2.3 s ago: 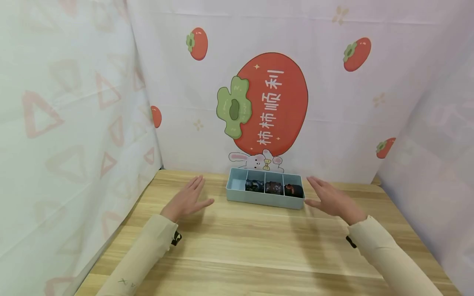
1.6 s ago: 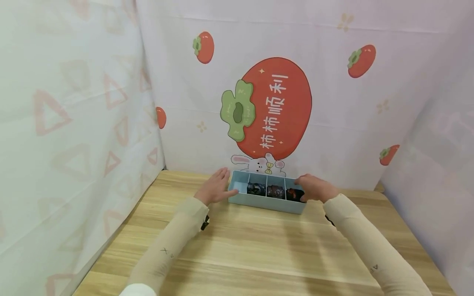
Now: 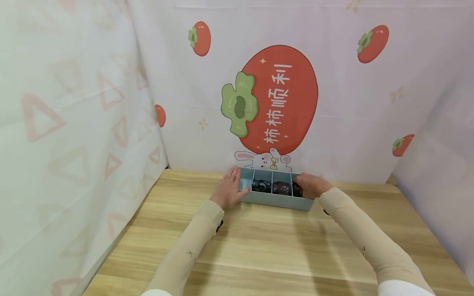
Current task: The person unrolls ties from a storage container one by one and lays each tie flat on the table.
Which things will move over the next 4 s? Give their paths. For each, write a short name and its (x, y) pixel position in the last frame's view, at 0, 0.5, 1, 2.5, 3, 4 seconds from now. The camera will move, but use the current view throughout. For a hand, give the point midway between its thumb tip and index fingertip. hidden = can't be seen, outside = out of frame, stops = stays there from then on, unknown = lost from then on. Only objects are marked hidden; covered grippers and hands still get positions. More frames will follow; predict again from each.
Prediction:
dark tie with orange flowers: (298, 190) (298, 186) (300, 183) (280, 213) (269, 225) (272, 230)
right hand: (301, 193) (301, 192) (307, 185) (286, 215) (272, 228) (275, 232)

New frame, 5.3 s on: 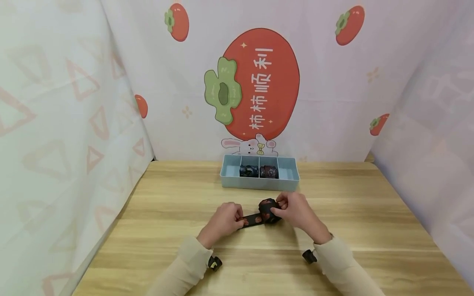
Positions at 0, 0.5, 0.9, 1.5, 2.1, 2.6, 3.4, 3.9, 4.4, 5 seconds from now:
left hand: (243, 223) (244, 224) (244, 224) (244, 224) (241, 224) (240, 224) (231, 222) stops
right hand: (275, 208) (262, 211) (263, 211) (274, 208) (275, 207) (273, 209) (287, 206) (276, 211) (289, 208) (298, 209)

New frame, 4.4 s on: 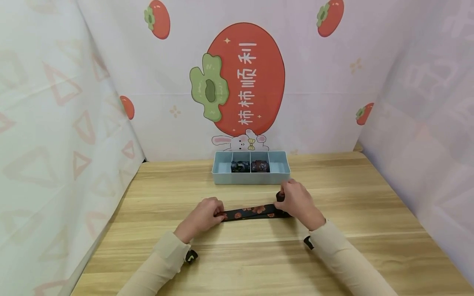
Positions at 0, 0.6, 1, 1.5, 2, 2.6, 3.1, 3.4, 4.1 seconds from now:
left hand: (224, 218) (223, 219) (222, 219) (215, 219) (213, 219) (211, 219) (211, 219) (210, 219) (206, 221)
right hand: (280, 201) (290, 201) (281, 200) (287, 203) (286, 202) (289, 205) (300, 205) (304, 204) (294, 203)

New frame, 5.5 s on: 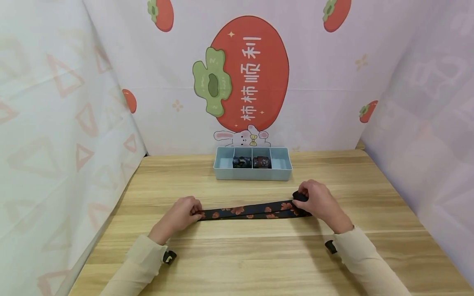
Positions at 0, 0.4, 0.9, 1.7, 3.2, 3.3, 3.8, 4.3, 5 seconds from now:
left hand: (200, 217) (198, 217) (197, 217) (195, 217) (184, 218) (184, 218) (184, 217) (185, 218) (177, 218)
right hand: (298, 200) (304, 200) (314, 198) (307, 199) (309, 199) (311, 199) (324, 197) (325, 195) (329, 198)

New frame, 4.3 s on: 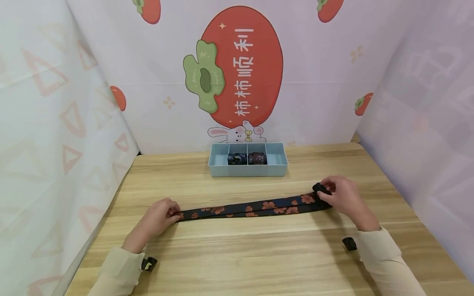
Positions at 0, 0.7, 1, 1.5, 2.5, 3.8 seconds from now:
left hand: (180, 218) (172, 219) (172, 219) (168, 217) (163, 216) (153, 217)
right hand: (321, 191) (325, 193) (332, 191) (322, 193) (329, 191) (337, 185)

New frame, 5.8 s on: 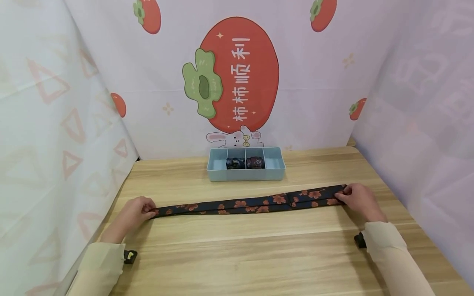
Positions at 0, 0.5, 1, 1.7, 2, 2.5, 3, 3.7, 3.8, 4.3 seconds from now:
dark tie with orange flowers: (250, 206) (251, 194) (253, 190) stops
dark maroon patterned tie: (255, 163) (255, 163) (255, 163) (255, 163) (255, 163) (252, 162) (251, 164) (252, 155) (252, 153) (259, 146)
left hand: (154, 215) (162, 201) (166, 190) (218, 155) (223, 158) stops

